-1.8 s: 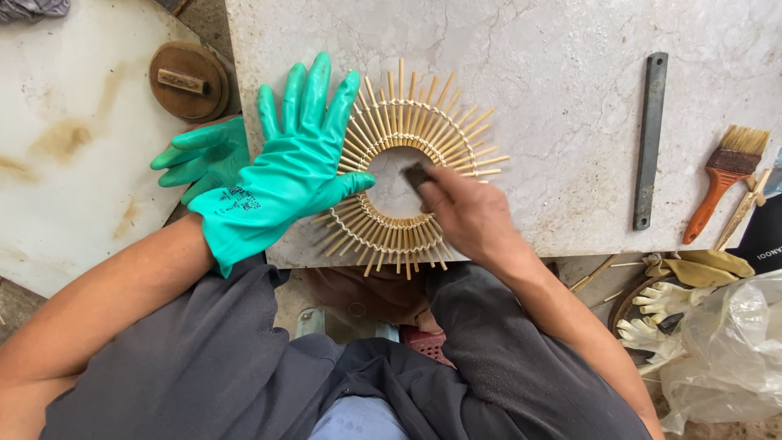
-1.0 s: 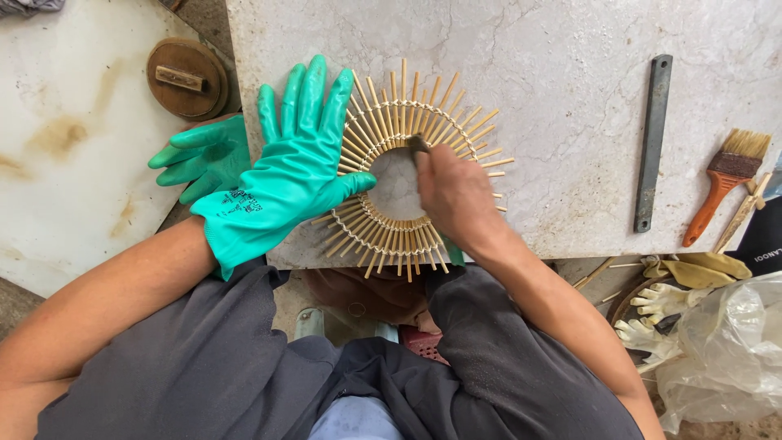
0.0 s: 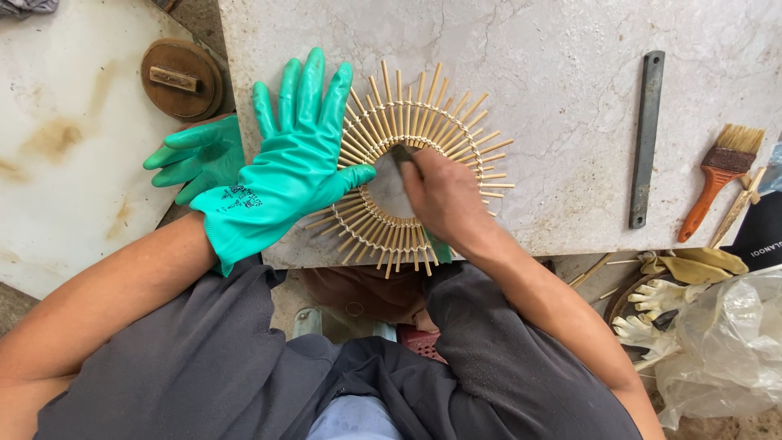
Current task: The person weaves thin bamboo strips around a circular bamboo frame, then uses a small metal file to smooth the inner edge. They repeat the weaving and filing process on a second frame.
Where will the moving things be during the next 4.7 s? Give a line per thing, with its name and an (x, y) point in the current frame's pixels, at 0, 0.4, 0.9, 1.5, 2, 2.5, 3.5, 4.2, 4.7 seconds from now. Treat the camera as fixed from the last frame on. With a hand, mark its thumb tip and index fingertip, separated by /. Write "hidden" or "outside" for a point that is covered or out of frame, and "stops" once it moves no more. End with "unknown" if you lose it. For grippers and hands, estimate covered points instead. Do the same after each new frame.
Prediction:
green-handled metal file: (423, 205) (434, 231) (424, 208) (428, 208) (436, 219) (427, 211) (409, 204) (432, 232) (408, 204)
left hand: (370, 177)/(341, 69) (378, 166)/(354, 55) (376, 176)/(348, 65) (375, 174)/(345, 61) (368, 176)/(327, 52) (372, 174)/(341, 59) (364, 176)/(329, 65) (354, 190)/(327, 75) (363, 184)/(331, 68)
right hand: (405, 167)/(415, 176) (413, 203)/(422, 205) (411, 165)/(419, 181) (419, 165)/(427, 185) (422, 183)/(432, 192) (414, 167)/(422, 184) (394, 167)/(409, 178) (403, 209)/(417, 211) (393, 164)/(404, 175)

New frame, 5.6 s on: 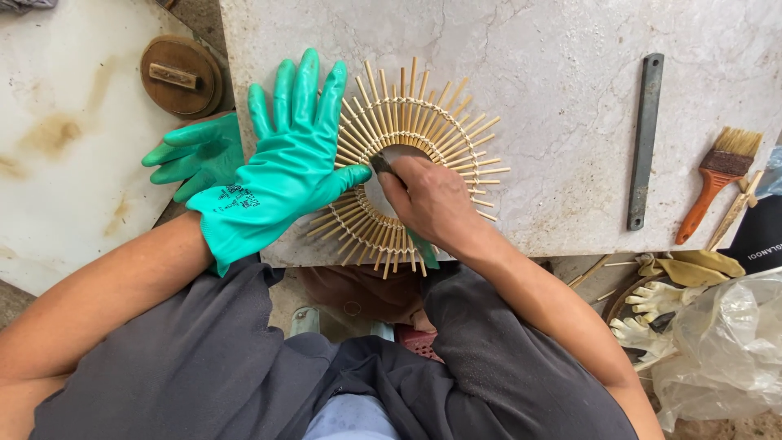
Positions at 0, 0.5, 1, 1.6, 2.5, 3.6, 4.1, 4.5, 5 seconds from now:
woven bamboo sunburst frame: (401, 181) (413, 180) (432, 193) (465, 129) (421, 141) (410, 148) (411, 150) (413, 138) (416, 139)
green-handled metal file: (406, 211) (532, 199) (535, 206) (574, 216) (548, 209) stops
left hand: (365, 177)/(334, 68) (362, 157)/(327, 57) (348, 147)/(353, 112) (331, 184)/(380, 163) (388, 181)/(366, 108) (364, 119)/(356, 86) (403, 104)/(378, 92) (376, 147)/(353, 117) (376, 141)/(361, 117)
right hand: (386, 177)/(398, 180) (539, 151)/(542, 168) (543, 159)/(533, 173) (602, 180)/(579, 179) (414, 99)/(439, 88) (465, 142)/(477, 157) (448, 116)/(467, 138) (455, 144)/(468, 149) (458, 137)/(471, 147)

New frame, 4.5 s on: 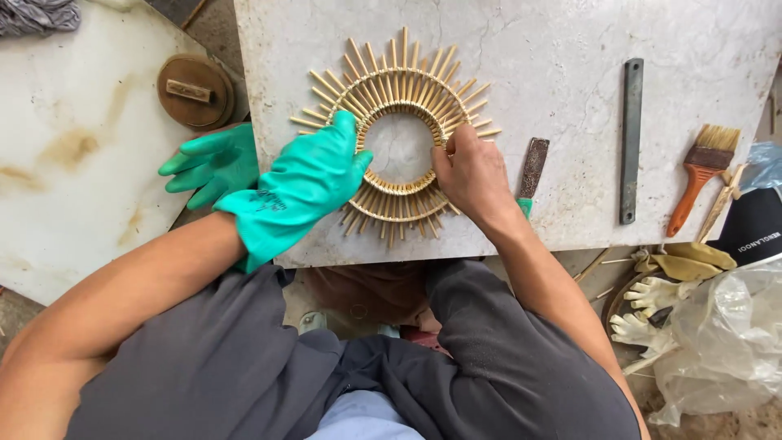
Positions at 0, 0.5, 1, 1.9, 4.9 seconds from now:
woven bamboo sunburst frame: (400, 148) (403, 150) (400, 156) (423, 213) outside
left hand: (365, 158)/(344, 131) (366, 153)/(351, 131) (367, 188)/(363, 187) (384, 133)/(399, 122) outside
right hand: (438, 152)/(451, 157) (441, 146)/(454, 155) (466, 147)/(465, 150) (531, 228)/(492, 191) unknown

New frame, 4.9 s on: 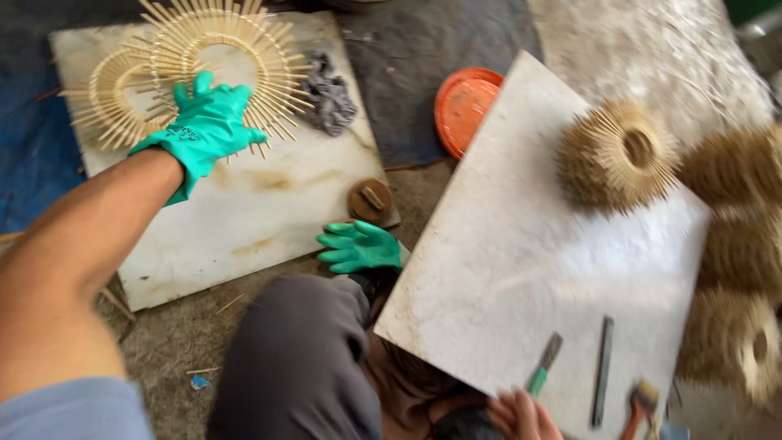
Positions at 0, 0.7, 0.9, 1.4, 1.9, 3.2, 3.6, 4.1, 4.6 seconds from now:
woven bamboo sunburst frame: (225, 73) (485, 286) stops
left hand: (259, 138)/(240, 92) (440, 305)/(472, 301) (463, 328)/(479, 308) (467, 321)/(479, 311) (471, 327)/(481, 315) (465, 325)/(477, 314) (473, 325)/(487, 314) (474, 325)/(488, 311) (476, 333)/(493, 312)

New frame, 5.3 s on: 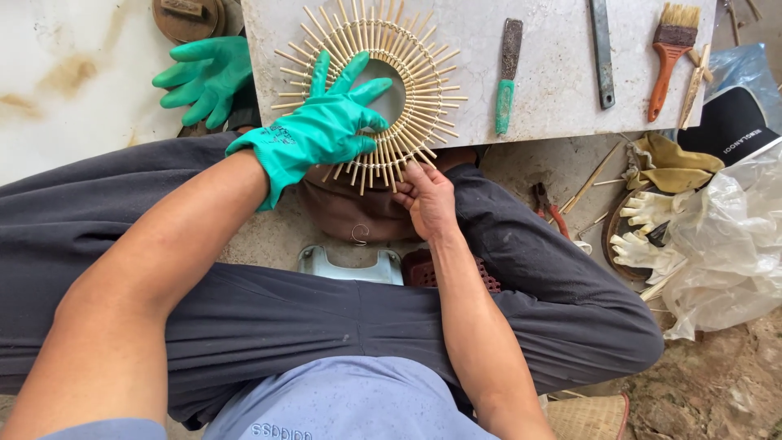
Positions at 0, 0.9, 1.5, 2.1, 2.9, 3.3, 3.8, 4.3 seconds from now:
left hand: (375, 151)/(384, 132) (388, 150)/(397, 121) (375, 145)/(393, 121) (386, 150)/(398, 126) (384, 147)/(395, 120) (373, 144)/(389, 124) (383, 151)/(394, 129) (386, 153)/(399, 125)

